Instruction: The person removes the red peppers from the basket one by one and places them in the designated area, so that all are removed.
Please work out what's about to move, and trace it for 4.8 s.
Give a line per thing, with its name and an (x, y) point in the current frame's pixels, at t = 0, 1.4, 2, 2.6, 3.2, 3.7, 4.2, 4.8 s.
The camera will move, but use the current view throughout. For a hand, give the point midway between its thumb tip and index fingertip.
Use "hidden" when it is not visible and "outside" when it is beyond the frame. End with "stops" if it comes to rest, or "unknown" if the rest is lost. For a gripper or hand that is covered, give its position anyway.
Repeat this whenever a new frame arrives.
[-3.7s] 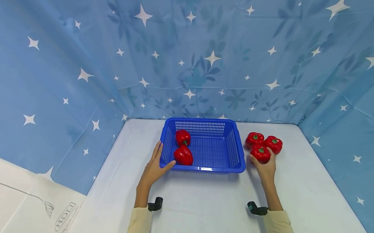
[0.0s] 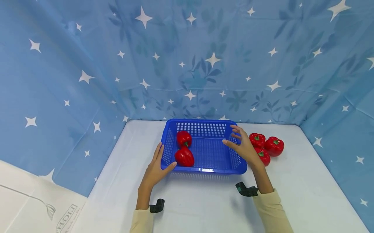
right hand: (232, 133) (189, 149) (186, 152) (185, 154) (186, 155) (186, 154) (186, 151) (191, 149)

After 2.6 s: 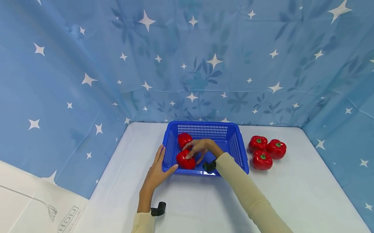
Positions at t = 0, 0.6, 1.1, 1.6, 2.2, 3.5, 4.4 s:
red bell pepper: (186, 160) (186, 160) (186, 159) (186, 158) (190, 154) (206, 140) (225, 137)
right hand: (187, 156) (188, 157) (187, 156) (187, 153) (192, 151) (207, 137) (227, 132)

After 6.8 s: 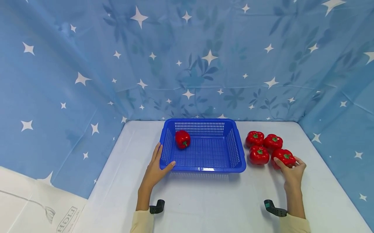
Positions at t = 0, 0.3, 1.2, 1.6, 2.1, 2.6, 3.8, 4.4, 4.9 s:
right hand: (291, 157) (289, 157) (290, 154) (290, 155) (292, 155) (292, 156) (288, 131) (255, 117) (216, 118)

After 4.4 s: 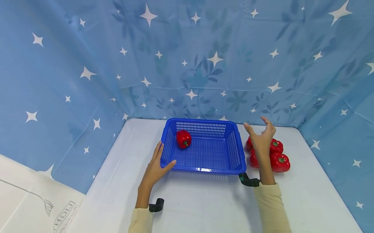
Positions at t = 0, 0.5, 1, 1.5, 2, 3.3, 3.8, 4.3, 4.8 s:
red bell pepper: (184, 140) (184, 140) (184, 140) (184, 140) (184, 140) (185, 138) (187, 137) (191, 134) (195, 133)
right hand: (258, 120) (218, 119) (198, 130) (192, 134) (189, 135) (187, 135) (188, 134) (192, 131) (198, 130)

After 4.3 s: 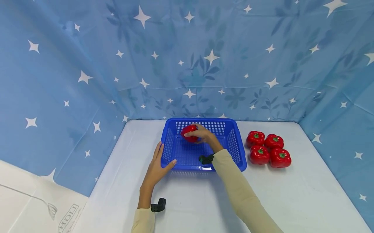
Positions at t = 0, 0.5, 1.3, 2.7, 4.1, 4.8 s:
red bell pepper: (190, 133) (194, 132) (199, 128) (215, 127) (272, 158) (272, 171)
right hand: (191, 131) (198, 129) (202, 123) (216, 121) (274, 156) (275, 168)

